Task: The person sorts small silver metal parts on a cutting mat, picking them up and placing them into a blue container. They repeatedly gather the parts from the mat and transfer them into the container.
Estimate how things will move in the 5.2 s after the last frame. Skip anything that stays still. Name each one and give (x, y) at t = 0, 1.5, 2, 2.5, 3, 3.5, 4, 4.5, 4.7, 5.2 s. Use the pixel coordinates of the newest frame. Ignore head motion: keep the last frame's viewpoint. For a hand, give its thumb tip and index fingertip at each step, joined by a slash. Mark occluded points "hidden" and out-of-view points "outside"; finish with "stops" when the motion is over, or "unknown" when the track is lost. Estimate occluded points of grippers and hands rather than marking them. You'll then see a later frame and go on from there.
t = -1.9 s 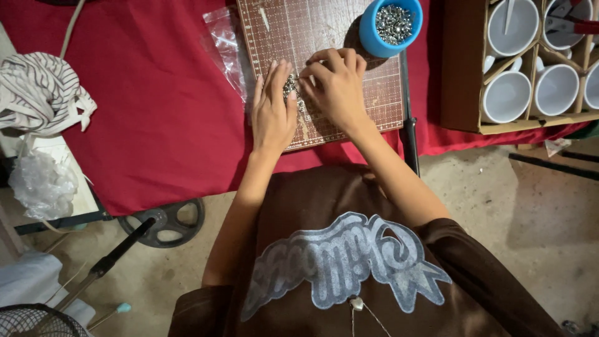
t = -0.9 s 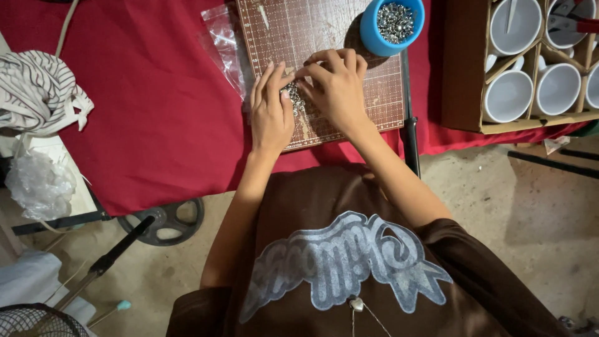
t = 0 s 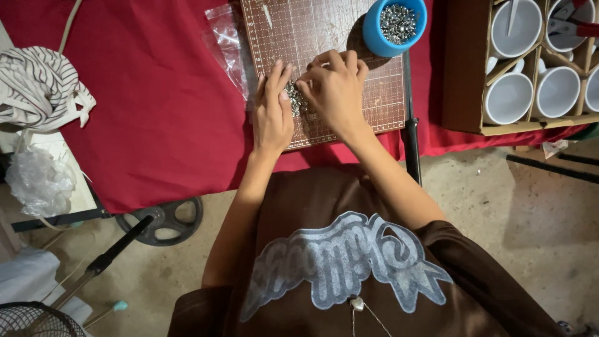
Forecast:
right hand: (301, 84)/(308, 81) (332, 85)/(336, 79) (317, 98)/(325, 97) (308, 110)/(312, 106) (307, 103)/(311, 98) (308, 107)/(302, 98) (323, 99)/(326, 88) (303, 108)/(304, 100) (303, 107)/(305, 100) (305, 101)/(309, 95)

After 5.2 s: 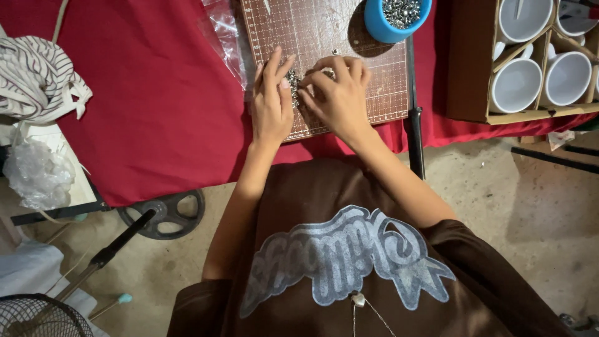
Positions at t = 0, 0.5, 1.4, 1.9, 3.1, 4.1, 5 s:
right hand: (304, 92)/(308, 84) (324, 83)/(329, 77) (301, 84)/(305, 75) (303, 85)/(299, 74) (318, 80)/(321, 71) (302, 74)/(302, 66) (323, 77)/(327, 69)

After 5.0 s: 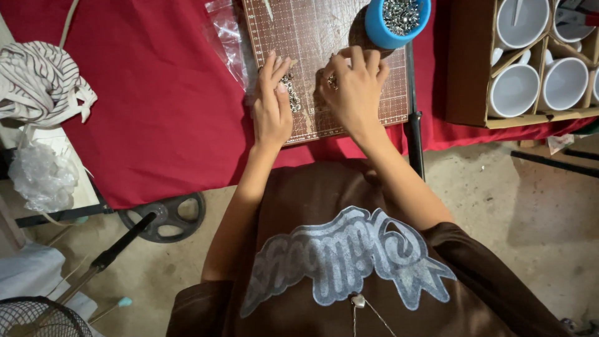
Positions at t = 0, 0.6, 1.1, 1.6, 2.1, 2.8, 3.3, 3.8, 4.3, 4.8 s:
right hand: (326, 81)/(330, 73) (321, 77)/(324, 70) (298, 94)/(300, 85) (333, 79)/(336, 71) (299, 88)/(305, 82) (310, 99)/(317, 94) (303, 113)/(305, 104) (301, 105)/(299, 94) (295, 115)/(302, 104) (304, 102)/(306, 93)

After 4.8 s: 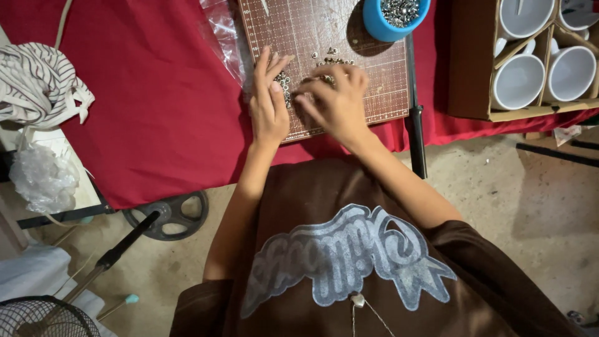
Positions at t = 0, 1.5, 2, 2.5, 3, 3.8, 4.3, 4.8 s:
left hand: (272, 80)/(265, 49) (274, 78)/(267, 48) (275, 80)/(266, 46) (273, 80)/(264, 47) (272, 82)/(262, 48) (271, 82)/(261, 49) (273, 86)/(250, 49) (291, 94)/(259, 49)
right hand: (301, 99)/(303, 89) (295, 98)/(295, 88) (291, 89)/(293, 80) (299, 83)/(300, 72) (289, 82)/(295, 75) (288, 82)/(294, 73) (295, 80)/(295, 68) (317, 75)/(326, 67)

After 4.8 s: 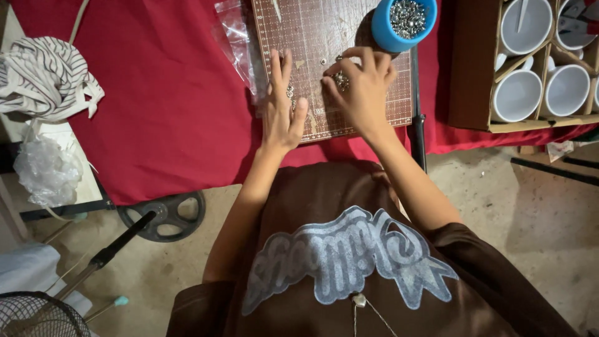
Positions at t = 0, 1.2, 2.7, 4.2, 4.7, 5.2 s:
small silver metal parts: (291, 95) (303, 95) (300, 97) (333, 71) stops
left hand: (301, 98)/(272, 54) (286, 91)/(262, 50) (286, 88)/(258, 51) (286, 87)/(263, 50) (283, 88)/(264, 50) (279, 89)/(261, 48)
right hand: (326, 81)/(335, 73) (336, 79)/(326, 75) (311, 92)/(310, 85) (304, 109)/(306, 102) (303, 108)/(303, 99) (305, 99)/(301, 90)

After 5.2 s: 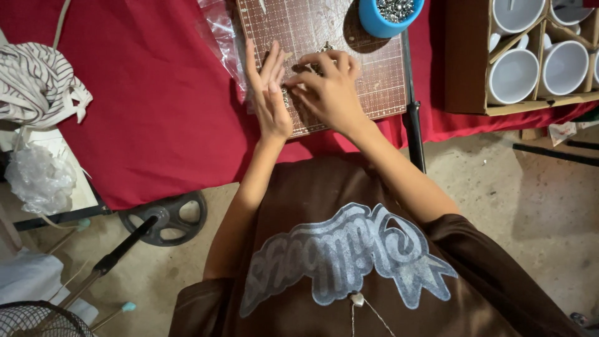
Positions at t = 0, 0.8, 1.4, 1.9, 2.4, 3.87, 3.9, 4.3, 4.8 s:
left hand: (268, 82)/(247, 42) (261, 84)/(241, 41) (264, 83)/(242, 42) (272, 78)/(246, 36) (265, 63)/(241, 24) (285, 102)/(277, 76) (284, 100)/(277, 77) (283, 85)/(283, 77) (283, 96)/(281, 72)
right hand: (295, 92)/(291, 84) (304, 86)/(298, 74) (289, 97)/(284, 86) (288, 93)/(289, 85) (317, 81)/(319, 71) (358, 59)/(358, 48) (356, 61)/(356, 50) (344, 73)/(343, 64) (345, 69)/(342, 63)

